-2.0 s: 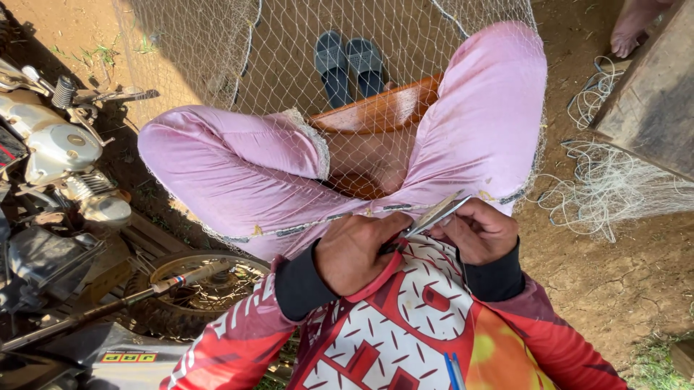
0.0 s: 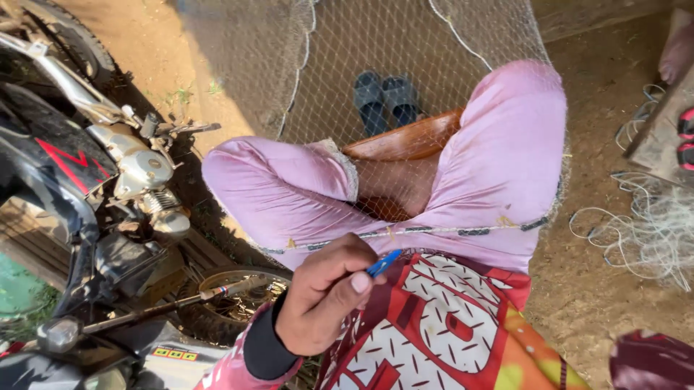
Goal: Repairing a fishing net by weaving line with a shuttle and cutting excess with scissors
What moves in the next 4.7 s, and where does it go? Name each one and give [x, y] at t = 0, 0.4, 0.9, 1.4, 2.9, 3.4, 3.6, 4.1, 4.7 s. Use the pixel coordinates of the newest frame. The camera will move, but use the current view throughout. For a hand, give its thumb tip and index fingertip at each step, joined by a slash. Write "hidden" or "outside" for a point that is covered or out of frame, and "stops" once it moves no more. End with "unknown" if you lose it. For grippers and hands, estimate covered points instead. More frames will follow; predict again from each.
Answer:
blue netting shuttle: [377, 268] [322, 251] [327, 228] hidden [458, 376] [467, 304] [477, 303] [466, 351] [417, 228]
left hand: [364, 281]/[379, 285] [316, 264]/[328, 254] [329, 240]/[340, 227] [456, 362]/[468, 358] [489, 353]/[495, 345] [466, 312]/[483, 292] [474, 315]/[489, 302] [460, 353]/[488, 350] [431, 237]/[435, 220]
right hand: [621, 364]/[613, 334] [474, 204]/[473, 190] [458, 186]/[464, 176] [431, 192]/[426, 180] [453, 234]/[449, 227] [459, 230]/[472, 221] [463, 232]/[478, 223] [458, 229]/[471, 221] [468, 218]/[470, 214]

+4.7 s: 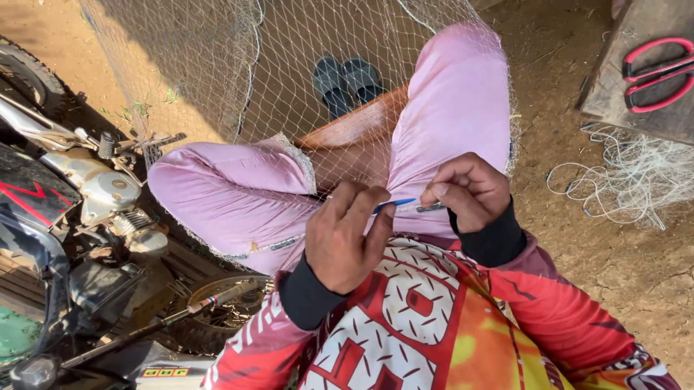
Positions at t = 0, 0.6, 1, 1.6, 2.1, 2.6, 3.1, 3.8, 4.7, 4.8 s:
blue netting shuttle: [388, 205] [378, 219] [393, 197] [429, 201] [391, 237] hidden hidden hidden [470, 279] [431, 223]
left hand: [392, 211]/[394, 193] [391, 216]/[385, 208] [385, 203]/[390, 162] [425, 213]/[425, 186] [387, 253]/[398, 230] [427, 258]/[431, 252] [434, 256]/[436, 251] [432, 260]/[440, 255] [449, 276]/[443, 268] [428, 248]/[421, 230]
right hand: [438, 187]/[440, 183] [437, 187]/[438, 183] [433, 188]/[433, 183] [422, 196]/[420, 183] [418, 194]/[417, 186] [463, 220]/[439, 213] [470, 233]/[451, 231] [469, 227]/[455, 231] [436, 219]/[452, 203] [441, 211]/[465, 174]

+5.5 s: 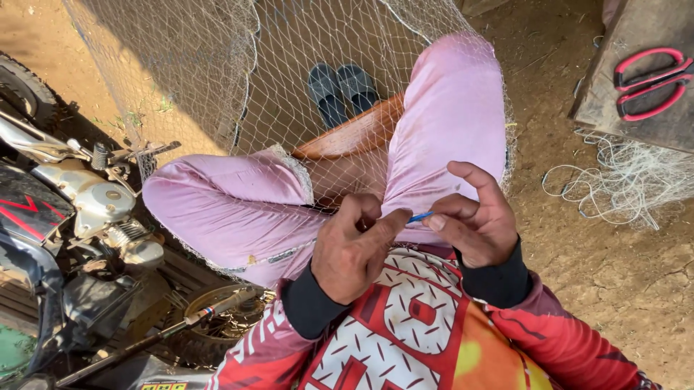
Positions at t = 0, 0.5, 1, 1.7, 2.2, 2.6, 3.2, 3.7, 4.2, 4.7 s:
blue netting shuttle: [414, 219] [422, 207] [354, 240] [486, 373] [407, 226] [416, 215] [478, 346] [406, 286] [373, 315] [395, 234]
left hand: [394, 227]/[408, 215] [428, 223]/[425, 188] [363, 262]/[369, 240] [446, 351]/[458, 351] [385, 238]/[384, 221] [388, 223]/[390, 208] [455, 297]/[461, 289] [403, 296]/[406, 301] [398, 335]/[394, 302] [387, 241]/[390, 230]
right hand: [434, 223]/[456, 168] [413, 220]/[450, 174] [411, 210]/[430, 171] [446, 276]/[440, 268] [454, 229]/[451, 231] [450, 230]/[449, 233] [435, 249]/[427, 250] [408, 238]/[409, 240] [417, 217]/[416, 224] [426, 217]/[422, 233]

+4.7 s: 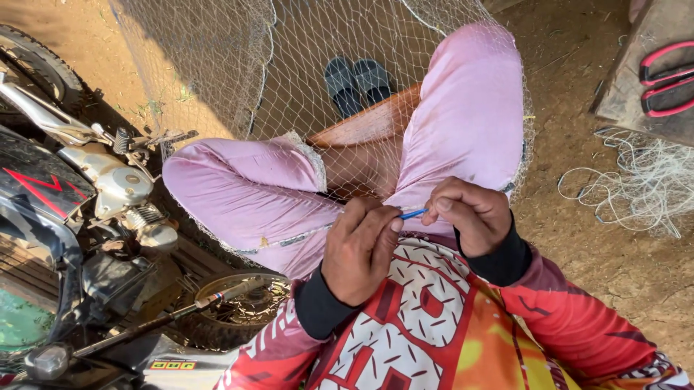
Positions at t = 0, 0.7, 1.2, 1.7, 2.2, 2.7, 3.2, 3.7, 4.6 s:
blue netting shuttle: [406, 216] [347, 299] [441, 268] [457, 274] [451, 275] [456, 292] [460, 270] [406, 215] [360, 264]
left hand: [398, 222]/[400, 212] [368, 276]/[374, 265] [420, 282]/[440, 266] [420, 291]/[427, 281] [423, 284]/[438, 276] [429, 297]/[458, 290] [420, 284]/[457, 268] [395, 226]/[402, 209] [368, 272]/[373, 244]
right hand: [438, 202]/[432, 219] [420, 198]/[413, 204] [454, 221]/[434, 213] [463, 238]/[431, 208] [473, 242]/[446, 212] [447, 238]/[441, 224] [431, 228]/[448, 206] [433, 220]/[458, 157] [426, 209]/[428, 184]

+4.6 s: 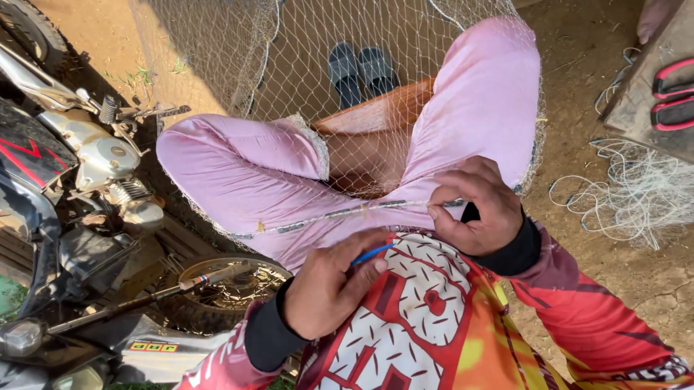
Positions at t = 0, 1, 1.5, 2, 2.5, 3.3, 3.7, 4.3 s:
blue netting shuttle: [369, 256] [409, 191] [423, 196] [417, 205] [380, 234] [379, 215] [414, 211] [364, 220]
left hand: [376, 264]/[383, 235] [387, 202]/[395, 178] [402, 206]/[405, 186] [433, 221]/[449, 206] [381, 248]/[392, 247] [391, 222]/[397, 211] [415, 221]/[421, 198] [370, 238]/[379, 220]
right hand: [436, 205]/[443, 179] [448, 210]/[448, 211] [446, 211]/[447, 214] [435, 243]/[430, 245] [426, 218]/[429, 214] [441, 201]/[433, 212] [445, 196]/[436, 209] [418, 219]/[413, 218]

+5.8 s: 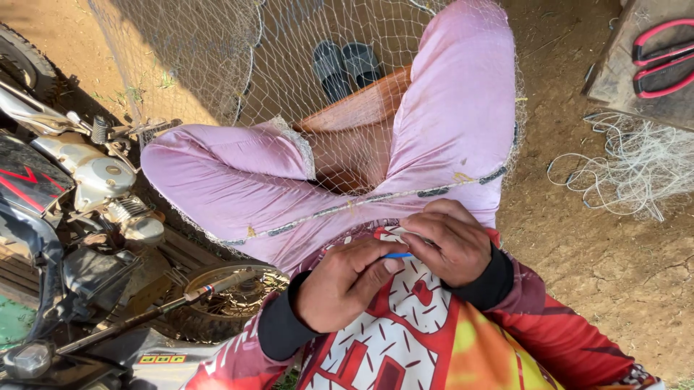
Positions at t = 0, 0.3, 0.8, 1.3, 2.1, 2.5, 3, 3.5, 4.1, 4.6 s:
blue netting shuttle: [394, 256] [385, 252] [360, 229] [383, 213] [378, 266] [425, 285] [409, 258] [409, 238] [386, 229] hidden
left hand: [392, 268]/[404, 255] [381, 266]/[396, 236] [366, 243]/[366, 219] [385, 232]/[377, 197] [365, 278]/[372, 255] [396, 290]/[412, 282] [388, 273]/[404, 252] [397, 251]/[407, 235] [375, 245]/[383, 224] [390, 348]/[410, 353]
right hand: [408, 234]/[405, 221] [401, 212]/[401, 204] [409, 216]/[407, 217] [404, 215]/[399, 218] [403, 215]/[402, 206] [418, 226]/[421, 220] [376, 202]/[372, 186] [392, 202]/[393, 187] [387, 195]/[385, 182] [428, 183]/[427, 171]

